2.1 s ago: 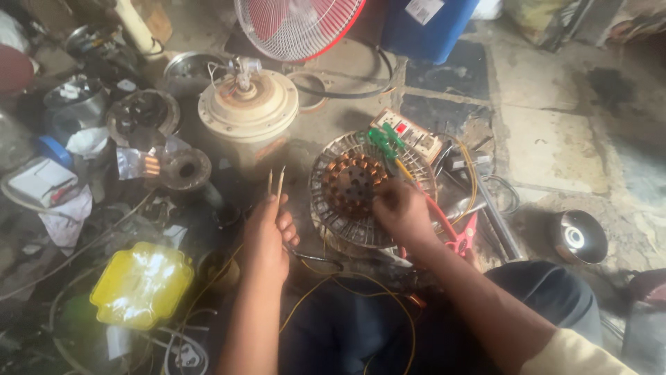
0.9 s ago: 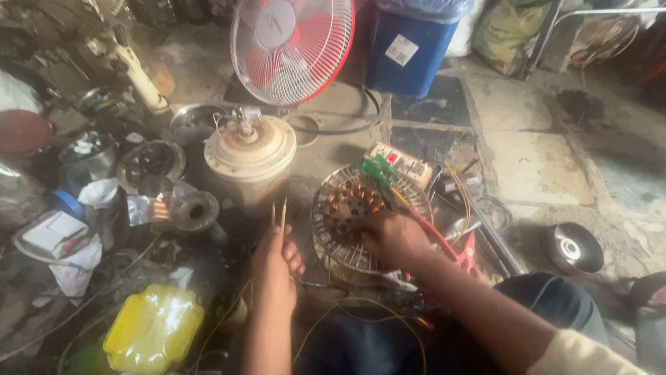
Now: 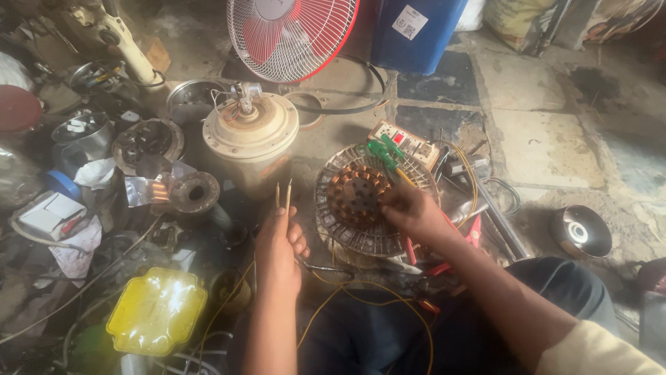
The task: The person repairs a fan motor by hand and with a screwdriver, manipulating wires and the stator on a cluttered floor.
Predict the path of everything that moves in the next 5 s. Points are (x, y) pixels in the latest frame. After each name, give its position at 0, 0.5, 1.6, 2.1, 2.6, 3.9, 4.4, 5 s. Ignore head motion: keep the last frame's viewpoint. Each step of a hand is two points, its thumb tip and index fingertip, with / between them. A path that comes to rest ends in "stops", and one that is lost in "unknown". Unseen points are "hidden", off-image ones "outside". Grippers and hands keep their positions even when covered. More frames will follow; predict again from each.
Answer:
right hand: (388, 213)/(387, 204) (391, 198)/(388, 196) (375, 219)/(368, 209) (370, 201)/(368, 191) (372, 205)/(374, 196) (375, 189)/(372, 179) (369, 187)/(356, 181) (362, 195)/(363, 188)

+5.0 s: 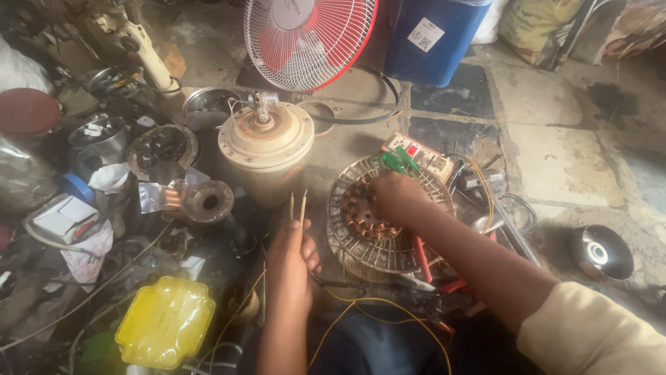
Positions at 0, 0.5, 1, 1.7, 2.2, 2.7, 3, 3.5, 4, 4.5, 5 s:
right hand: (375, 207)/(376, 200) (387, 201)/(390, 197) (425, 183)/(430, 177) (428, 224)/(427, 213) (359, 199)/(376, 198) (364, 208)/(377, 204) (372, 211)/(379, 208) (386, 207)/(381, 203) (394, 211)/(386, 199) (418, 259)/(413, 250) (391, 264)/(390, 251)

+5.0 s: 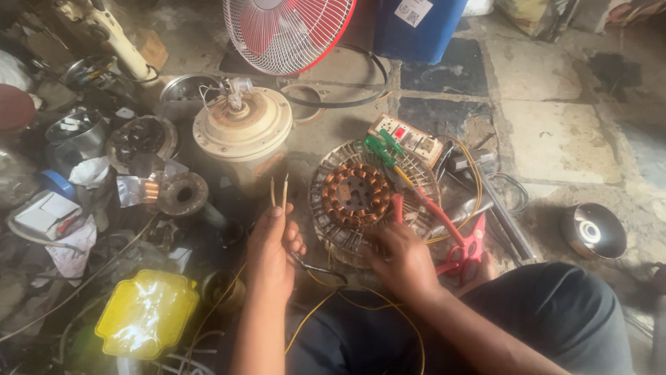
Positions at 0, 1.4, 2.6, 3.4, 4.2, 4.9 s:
pair of test probes with yellow wires: (279, 195) (340, 223) (292, 212) (295, 209) stops
green-handled screwdriver with yellow shaft: (389, 160) (389, 160) (414, 125) (403, 127) stops
left hand: (279, 210)/(291, 211) (339, 244)/(347, 238) (291, 227)/(307, 227) (293, 226)/(311, 226) stops
right hand: (368, 248)/(367, 235) (354, 274)/(354, 263) (365, 151)/(367, 153) (351, 155)/(358, 156) (350, 162)/(356, 162) (350, 160)/(355, 160)

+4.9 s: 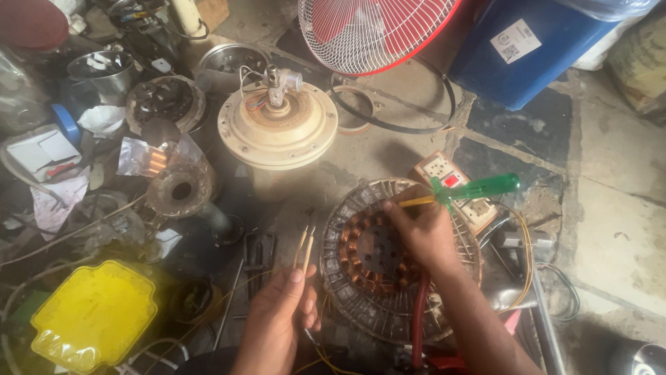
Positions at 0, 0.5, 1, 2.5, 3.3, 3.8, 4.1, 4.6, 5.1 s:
pair of test probes with yellow wires: (305, 251) (300, 253) (293, 260) (344, 294) (345, 294) (343, 295) (340, 294) (368, 301) (369, 296)
green-handled screwdriver with yellow shaft: (460, 193) (470, 172) (444, 216) stops
left hand: (296, 274)/(316, 277) (291, 280)/(306, 274) (295, 289)/(303, 273) (344, 321)/(346, 317) (345, 321)/(348, 314) (343, 321)/(344, 315) (341, 321)/(343, 314) (358, 328)/(358, 319) (356, 316)/(351, 305)
right hand: (385, 207)/(391, 207) (463, 209)/(466, 223) (470, 270)/(474, 259) (452, 259)/(449, 242) (441, 255)/(436, 237) stops

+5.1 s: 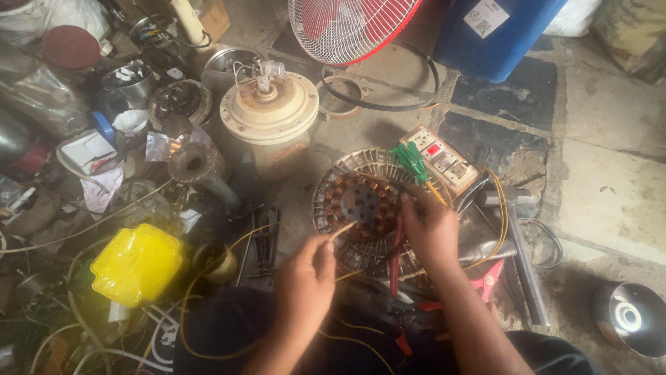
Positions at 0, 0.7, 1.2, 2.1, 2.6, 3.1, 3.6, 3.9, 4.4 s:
pair of test probes with yellow wires: (341, 231) (344, 219) (344, 216) (338, 215) (318, 240) (325, 242) (325, 242) (326, 242) (310, 231)
left hand: (330, 246)/(328, 241) (327, 223)/(329, 220) (325, 222)/(327, 221) (321, 222)/(320, 221) (312, 260)/(310, 250) (320, 261)/(316, 249) (319, 260)/(315, 251) (320, 261)/(315, 252) (295, 248)/(299, 243)
right hand: (405, 198)/(405, 186) (406, 198)/(404, 185) (404, 199)/(403, 185) (404, 201)/(404, 189) (405, 198)/(405, 187) (404, 199)/(405, 187) (406, 198)/(405, 186) (407, 201)/(407, 189) (339, 271)/(346, 262)

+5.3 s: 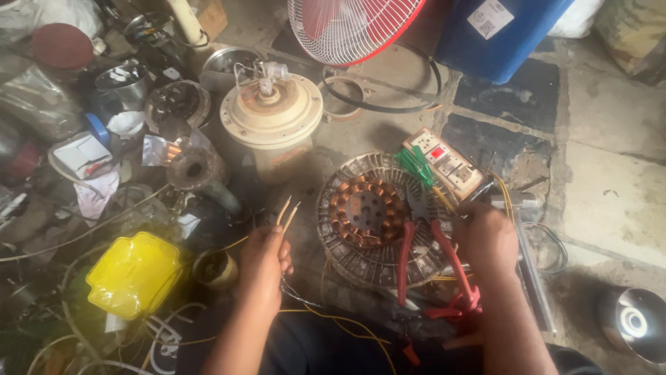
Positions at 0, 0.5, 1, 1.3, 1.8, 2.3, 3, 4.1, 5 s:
green-handled screwdriver with yellow shaft: (426, 177) (439, 147) (496, 180) (486, 206) (481, 219) (455, 235) (454, 239) (460, 235) (443, 186)
left hand: (279, 230)/(282, 232) (286, 228)/(286, 232) (287, 228)/(289, 232) (288, 225)/(291, 228) (290, 227)/(293, 228) (292, 226)/(296, 227) (291, 226)/(296, 230) (290, 225)/(294, 228) (275, 226)/(281, 229)
right hand: (455, 218)/(460, 209) (461, 205)/(451, 204) (428, 204)/(429, 201) (415, 208)/(421, 207) (420, 205)/(421, 199) (410, 208)/(416, 204) (411, 208)/(417, 205) (410, 208)/(414, 205) (462, 225)/(465, 210)

